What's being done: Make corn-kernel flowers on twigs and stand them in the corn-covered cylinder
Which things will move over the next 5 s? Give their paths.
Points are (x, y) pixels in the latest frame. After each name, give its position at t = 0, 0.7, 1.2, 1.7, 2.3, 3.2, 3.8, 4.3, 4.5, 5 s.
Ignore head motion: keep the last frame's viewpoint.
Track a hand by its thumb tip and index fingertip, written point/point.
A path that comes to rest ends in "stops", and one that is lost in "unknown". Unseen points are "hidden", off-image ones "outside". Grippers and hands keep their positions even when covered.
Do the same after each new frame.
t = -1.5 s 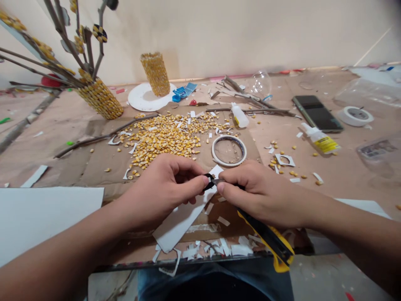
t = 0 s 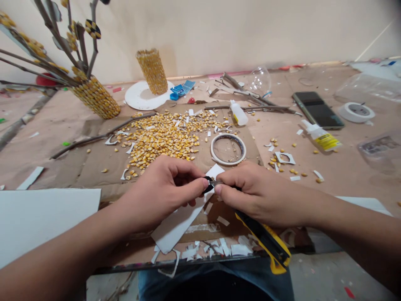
yellow utility knife: (259, 231) (258, 232) (262, 237) (266, 223) (262, 220) stops
short twig with black disc: (207, 184) (210, 179) (206, 171) (206, 173) (208, 178) (208, 188) (202, 190) (201, 190) (201, 190) (204, 194)
left hand: (213, 184)/(209, 197) (211, 183)/(215, 189) (211, 186)/(215, 175) (207, 180)/(215, 176) (212, 182)/(220, 183) (209, 195)/(217, 193) (206, 196)/(209, 194) (203, 194)/(208, 196) (204, 193)/(208, 194) (204, 194)/(206, 196)
right hand: (216, 192)/(239, 207) (215, 193)/(240, 205) (215, 199)/(240, 211) (223, 194)/(238, 195) (215, 184)/(217, 179) (235, 150)/(228, 156) (206, 137)/(209, 140) (206, 135)/(204, 135) (207, 134)/(204, 136) (215, 167)/(217, 167)

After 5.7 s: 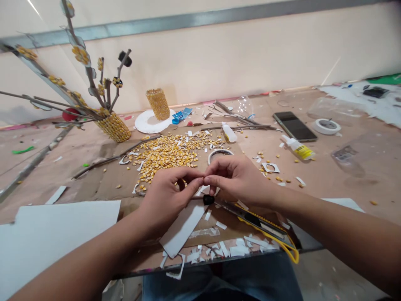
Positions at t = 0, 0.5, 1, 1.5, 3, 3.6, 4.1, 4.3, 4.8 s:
yellow utility knife: (257, 220) (264, 224) (239, 163) (218, 180) (217, 182) (234, 147) (233, 192) (233, 210) (233, 210)
yellow corn kernel: (204, 177) (197, 172) (198, 172) (199, 173) (199, 175) (203, 183) (198, 171) (204, 178) (207, 177)
left hand: (205, 180)/(208, 184) (199, 172)/(196, 177) (202, 173)/(196, 178) (207, 175)/(200, 178) (206, 176)/(201, 182) (207, 185)/(202, 191) (203, 171)/(197, 177) (211, 178)/(204, 184) (207, 194)/(207, 193)
right hand: (200, 181)/(206, 181) (237, 210)/(242, 208) (220, 163)/(228, 163) (205, 184)/(201, 174) (207, 187)/(217, 186) (222, 150)/(235, 161) (212, 208)/(223, 203) (211, 188)/(213, 186) (220, 171)/(222, 174)

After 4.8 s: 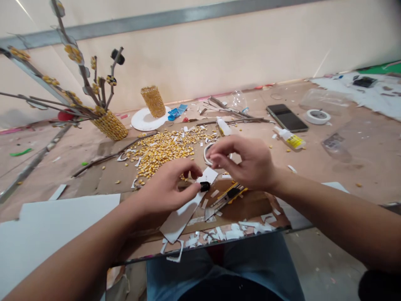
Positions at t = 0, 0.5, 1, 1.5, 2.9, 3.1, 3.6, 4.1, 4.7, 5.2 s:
short twig with black disc: (203, 186) (196, 162) (199, 164) (199, 165) (199, 166) (199, 166) (199, 166) (204, 178) (202, 190) (202, 190)
yellow corn kernel: (200, 166) (202, 165) (205, 164) (204, 165) (202, 167) (203, 169) (206, 175) (208, 180) (207, 193) (207, 193)
left hand: (202, 183)/(202, 182) (191, 169)/(192, 170) (192, 171)/(195, 168) (193, 170)/(196, 169) (194, 172)/(197, 170) (195, 172)/(197, 171) (194, 173)/(198, 171) (198, 182)/(199, 184) (193, 178)/(196, 180) (191, 159)/(191, 163)
right hand: (212, 159)/(214, 162) (218, 147)/(221, 148) (208, 167)/(210, 173) (208, 169)/(211, 171) (206, 169)/(210, 175) (204, 169)/(215, 166) (200, 171)/(205, 167) (217, 136)/(220, 144) (212, 163)/(211, 166) (220, 175)/(216, 178)

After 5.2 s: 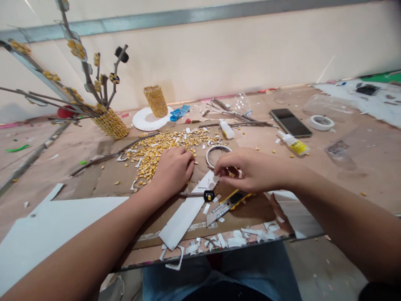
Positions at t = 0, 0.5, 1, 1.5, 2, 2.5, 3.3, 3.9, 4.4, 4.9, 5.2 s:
yellow utility knife: (234, 200) (234, 197) (239, 181) (233, 177) (237, 164) (226, 174) (238, 141) (227, 202) (224, 195) stops
short twig with black disc: (204, 196) (204, 196) (204, 196) (204, 196) (204, 196) (204, 196) (204, 196) (204, 196) (204, 196) (205, 194) (204, 181)
yellow corn kernel: (209, 198) (209, 198) (209, 198) (209, 198) (209, 198) (209, 198) (209, 198) (209, 198) (209, 198) (209, 198) (207, 183)
yellow corn kernel: hidden hidden (196, 161) (201, 165) (206, 170) (203, 171) (202, 177) (198, 164) (206, 173) hidden hidden
left hand: (193, 162)/(192, 165) (196, 162)/(196, 165) (195, 157)/(197, 165) (212, 172)/(207, 181) (211, 169)/(206, 178) (207, 170)/(203, 175) (208, 179)/(203, 185) (202, 164)/(197, 170) (210, 172)/(207, 176) (201, 194)/(204, 191) (199, 183)/(199, 186)
right hand: (223, 179)/(219, 182) (235, 201)/(223, 196) (239, 191)/(236, 186) (211, 178)/(208, 180) (212, 175)/(222, 173) (208, 187)/(220, 179) (222, 145)/(236, 154) (214, 209)/(224, 201) (210, 176)/(212, 172) (219, 166)/(219, 167) (217, 161)/(214, 161)

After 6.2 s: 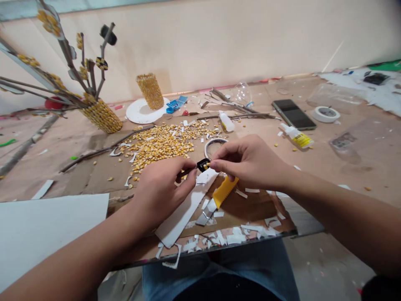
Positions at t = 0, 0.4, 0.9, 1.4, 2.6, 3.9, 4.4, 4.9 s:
yellow utility knife: (222, 192) (222, 192) (222, 192) (222, 192) (219, 198) (235, 177) (231, 168) (230, 169)
short twig with black disc: (200, 166) (201, 167) (204, 169) (204, 171) (201, 191) stops
yellow corn kernel: (205, 167) (205, 168) hidden hidden (206, 194) stops
yellow corn kernel: (209, 165) (208, 166) (209, 168) (210, 170) (209, 193) stops
yellow corn kernel: hidden hidden hidden hidden hidden (197, 162) (205, 169) (202, 167)
left hand: (197, 172)/(197, 171) (194, 172)/(196, 171) (199, 175)/(200, 175) (196, 177)/(200, 176) (186, 170)/(190, 170) (195, 156)/(197, 165) (206, 167)/(204, 176) (212, 168)/(204, 172)
right hand: (206, 169)/(215, 172) (207, 169)/(213, 167) (213, 172)/(206, 169) (211, 175)/(204, 172) (234, 200)/(222, 201) (247, 185)/(237, 176) (208, 175)/(209, 171) (210, 171)/(208, 169)

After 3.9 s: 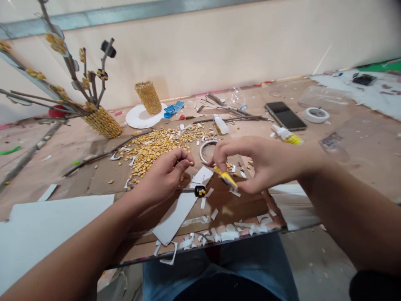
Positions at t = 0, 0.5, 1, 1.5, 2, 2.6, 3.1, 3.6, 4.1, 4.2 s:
yellow utility knife: (224, 176) (220, 168) (220, 169) (216, 171) (215, 171) (224, 160) (220, 178) (216, 195) stops
yellow corn kernel: (192, 164) (199, 170) (196, 168) (194, 164) (194, 166) (193, 169) (187, 157) (198, 170) hidden hidden
left hand: (190, 159)/(192, 166) (200, 169)/(198, 177) (204, 169)/(198, 173) (198, 163)/(193, 171) (198, 167)/(195, 174) (195, 169)/(191, 175) (191, 159)/(188, 162) (204, 169)/(200, 173) (190, 191)/(192, 191) (191, 189)/(193, 192)
right hand: (237, 184)/(227, 176) (201, 175)/(202, 171) (202, 172)/(201, 170) (198, 180)/(218, 175) (197, 182)/(217, 176) (210, 171)/(228, 168) (200, 227)/(213, 207) (202, 174)/(199, 176) (205, 162)/(212, 162) (205, 165)/(212, 163)

